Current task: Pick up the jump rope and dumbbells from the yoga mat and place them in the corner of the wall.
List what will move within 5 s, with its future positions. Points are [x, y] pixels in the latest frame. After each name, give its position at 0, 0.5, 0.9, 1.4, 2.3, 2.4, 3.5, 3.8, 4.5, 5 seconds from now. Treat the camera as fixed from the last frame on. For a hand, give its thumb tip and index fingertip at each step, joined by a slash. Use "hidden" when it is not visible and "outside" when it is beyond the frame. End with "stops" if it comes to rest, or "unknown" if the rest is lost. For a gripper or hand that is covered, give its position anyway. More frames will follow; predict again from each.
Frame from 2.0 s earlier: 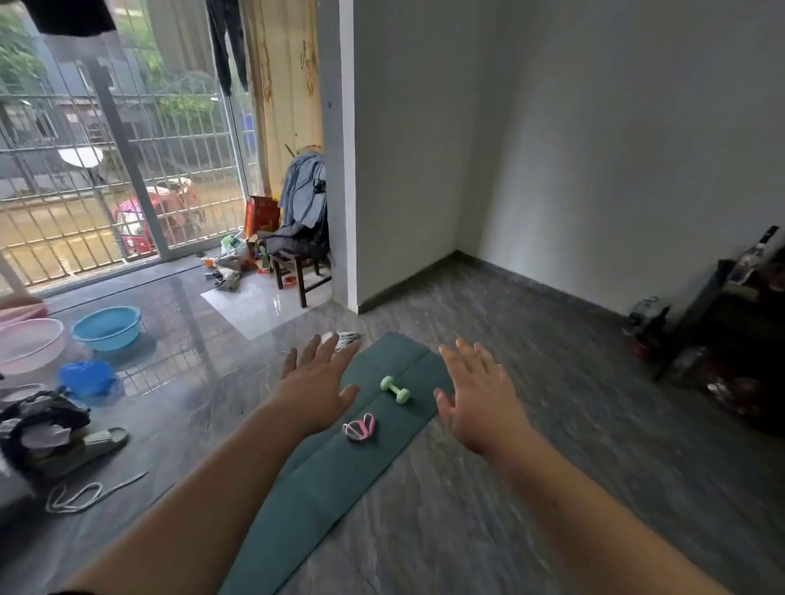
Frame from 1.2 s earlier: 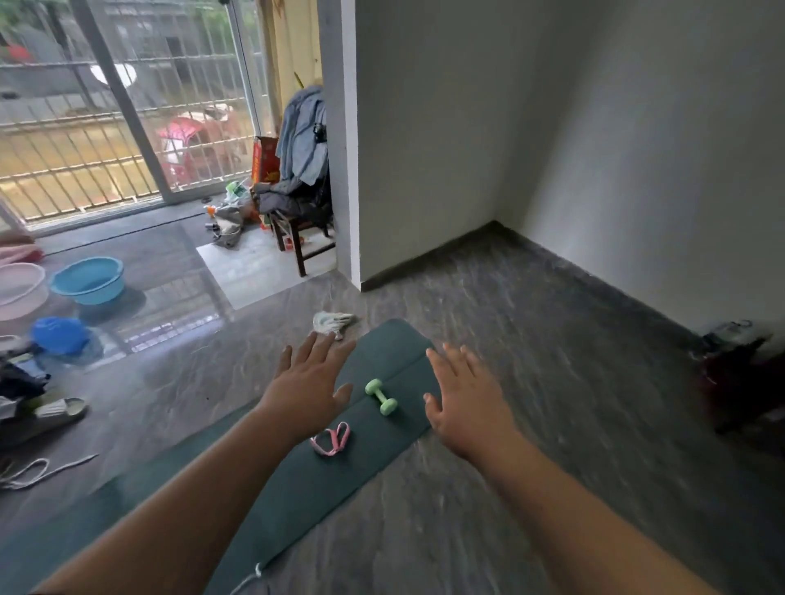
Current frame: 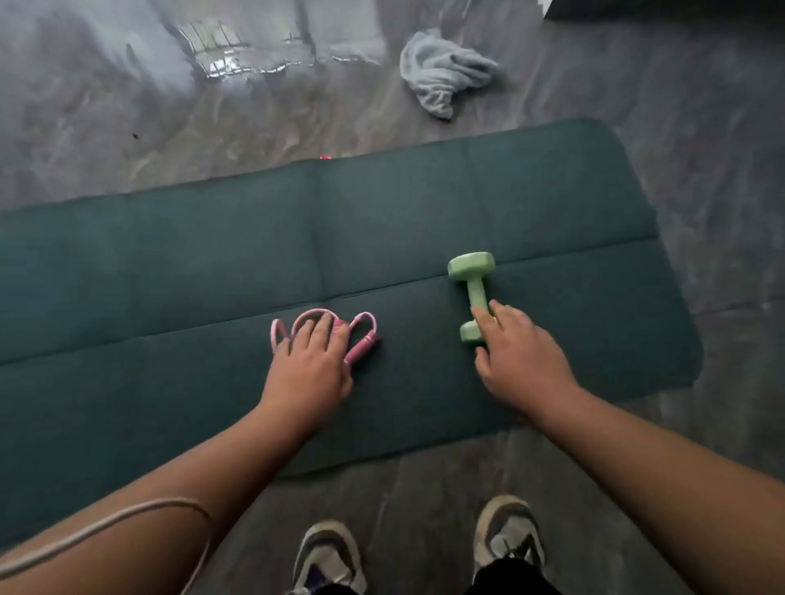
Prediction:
pink jump rope: [329, 335] [329, 335] [317, 341] [309, 375] hidden hidden hidden hidden hidden outside
light green dumbbell: [476, 296] [476, 296] [470, 300] [584, 351] hidden hidden hidden hidden hidden outside
left hand: [346, 367]/[344, 322] [349, 361]/[341, 324] [340, 366]/[354, 329] [359, 429]/[388, 340] unknown
right hand: [480, 355]/[479, 314] [459, 312]/[476, 299] [467, 308]/[477, 302] [569, 363]/[572, 329] unknown

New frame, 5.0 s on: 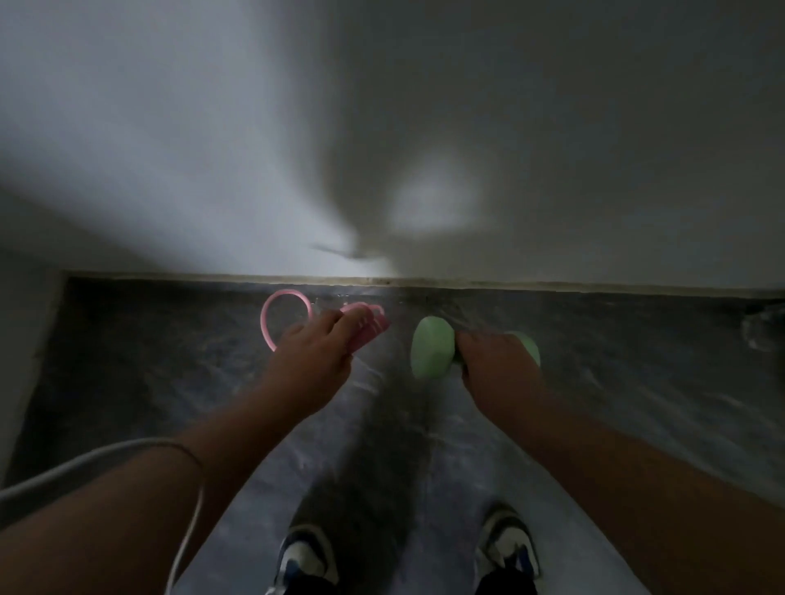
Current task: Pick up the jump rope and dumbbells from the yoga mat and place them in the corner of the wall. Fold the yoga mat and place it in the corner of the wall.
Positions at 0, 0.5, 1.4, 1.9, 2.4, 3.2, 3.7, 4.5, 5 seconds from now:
pink jump rope: [329, 323] [349, 312] [358, 323] [363, 325] [363, 331] [363, 331] hidden hidden hidden
light green dumbbell: [473, 351] [466, 329] [460, 330] [460, 331] [486, 380] hidden hidden hidden hidden
left hand: [349, 360]/[362, 310] [361, 344]/[374, 314] [385, 347]/[384, 307] [373, 353]/[381, 316] [230, 345]/[225, 246] unknown
right hand: [472, 366]/[457, 352] [457, 330]/[451, 314] [447, 340]/[440, 311] [443, 348]/[437, 317] [385, 355]/[384, 254] unknown

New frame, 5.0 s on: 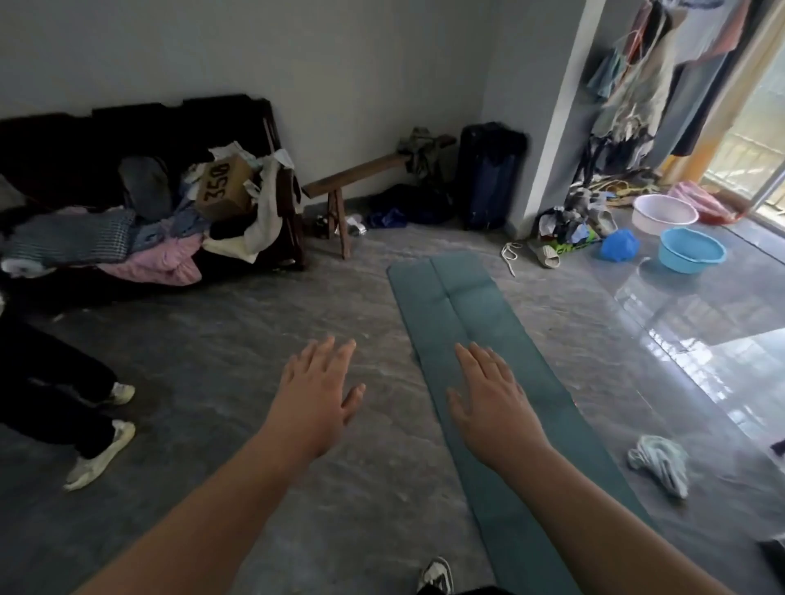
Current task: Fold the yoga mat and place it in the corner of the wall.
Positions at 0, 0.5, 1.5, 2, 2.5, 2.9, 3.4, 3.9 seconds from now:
left hand: [360, 381]/[347, 337] [364, 251]/[363, 226] [527, 279]/[542, 273] [510, 354]/[526, 344] [494, 376]/[508, 370] [458, 393]/[474, 390] [432, 396]/[454, 397] [456, 382]/[470, 390]
right hand: [450, 387]/[463, 341] [420, 256]/[437, 234] [545, 301]/[570, 302] [523, 370]/[542, 366] [502, 393]/[519, 391] [461, 415]/[474, 414] [446, 427]/[461, 414] [474, 414]/[478, 409]

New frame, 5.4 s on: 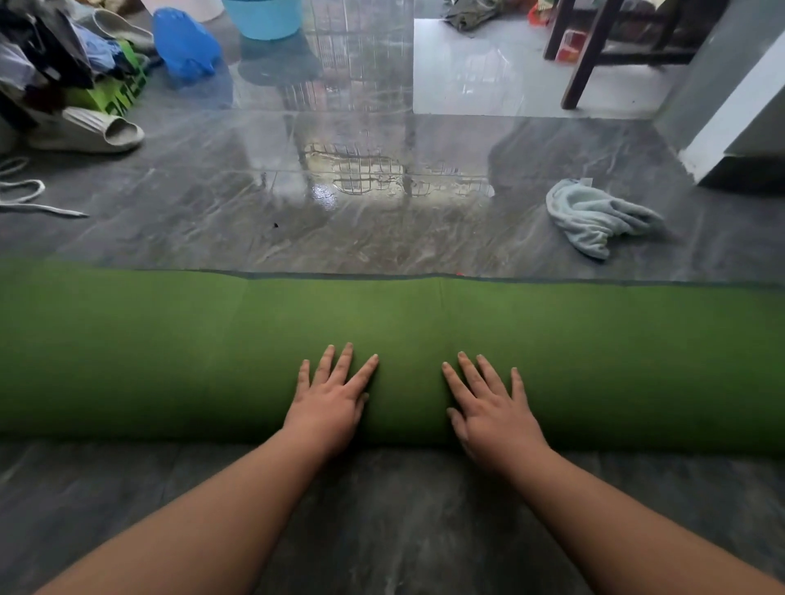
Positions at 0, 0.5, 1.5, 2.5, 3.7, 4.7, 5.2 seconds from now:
green yoga mat: [386, 358] [385, 359] [411, 413] [520, 471] [505, 485] [386, 459] [397, 460]
left hand: [366, 388]/[373, 350] [362, 393]/[363, 355] [362, 514]/[420, 462] [678, 563]/[703, 498] [568, 574]/[571, 485] outside/[477, 529] [487, 566]/[489, 504]
right hand: [448, 404]/[446, 359] [447, 414]/[448, 367] [511, 523]/[466, 463] outside outside outside/[491, 547] outside/[495, 560]

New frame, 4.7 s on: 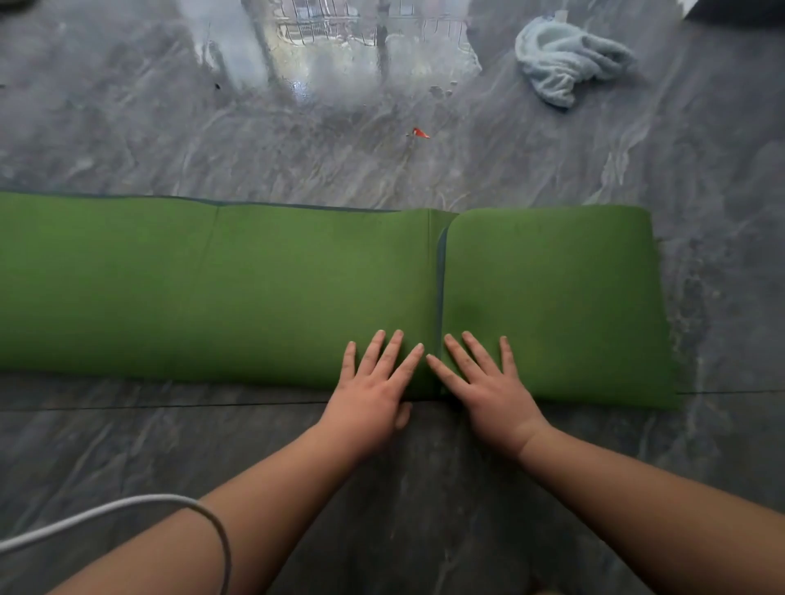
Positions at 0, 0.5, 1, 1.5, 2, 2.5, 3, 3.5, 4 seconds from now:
green yoga mat: [343, 298] [354, 298] [368, 298] [339, 296] [361, 246] [398, 245] [177, 252] [127, 295] [138, 307]
left hand: [411, 398]/[419, 340] [426, 365]/[431, 323] [444, 347]/[452, 310] [363, 399]/[369, 335] [428, 304]/[447, 227] [514, 273]/[523, 196] [234, 255]/[237, 150] [80, 354]/[78, 291] [99, 369]/[91, 324]
right hand: [467, 399]/[432, 356] [462, 400]/[437, 366] [463, 400]/[478, 339] [491, 397]/[456, 338] [514, 285]/[539, 206] [535, 249]/[601, 168] [296, 222]/[328, 113] [126, 338]/[109, 272] [164, 395]/[139, 329]

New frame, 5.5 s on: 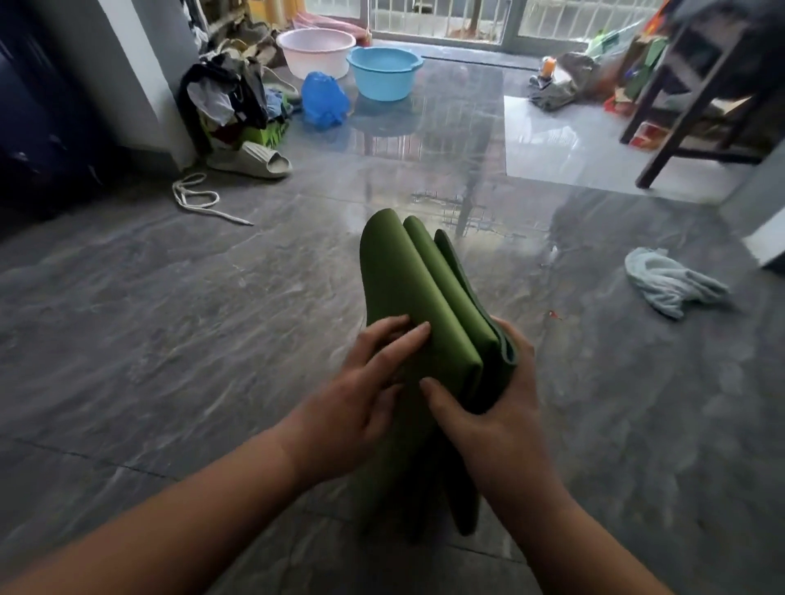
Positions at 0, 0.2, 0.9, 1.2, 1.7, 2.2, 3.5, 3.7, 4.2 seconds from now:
green yoga mat: [423, 374] [424, 393] [533, 408] [521, 413] [550, 347] [490, 447] [501, 461] [494, 465] [486, 469]
left hand: [396, 383]/[420, 320] [392, 352]/[433, 243] [513, 364]/[511, 314] [523, 384]/[519, 307] [488, 330]/[495, 269] outside/[424, 541] [464, 398]/[468, 350] [480, 372]/[475, 339] [470, 390]/[467, 360]
right hand: [424, 390]/[487, 320] [468, 416]/[494, 337] [640, 432]/[620, 312] [569, 383]/[566, 295] [622, 369]/[632, 310] outside/[526, 572] [550, 408]/[553, 365] [525, 393]/[534, 359] [515, 418]/[527, 380]

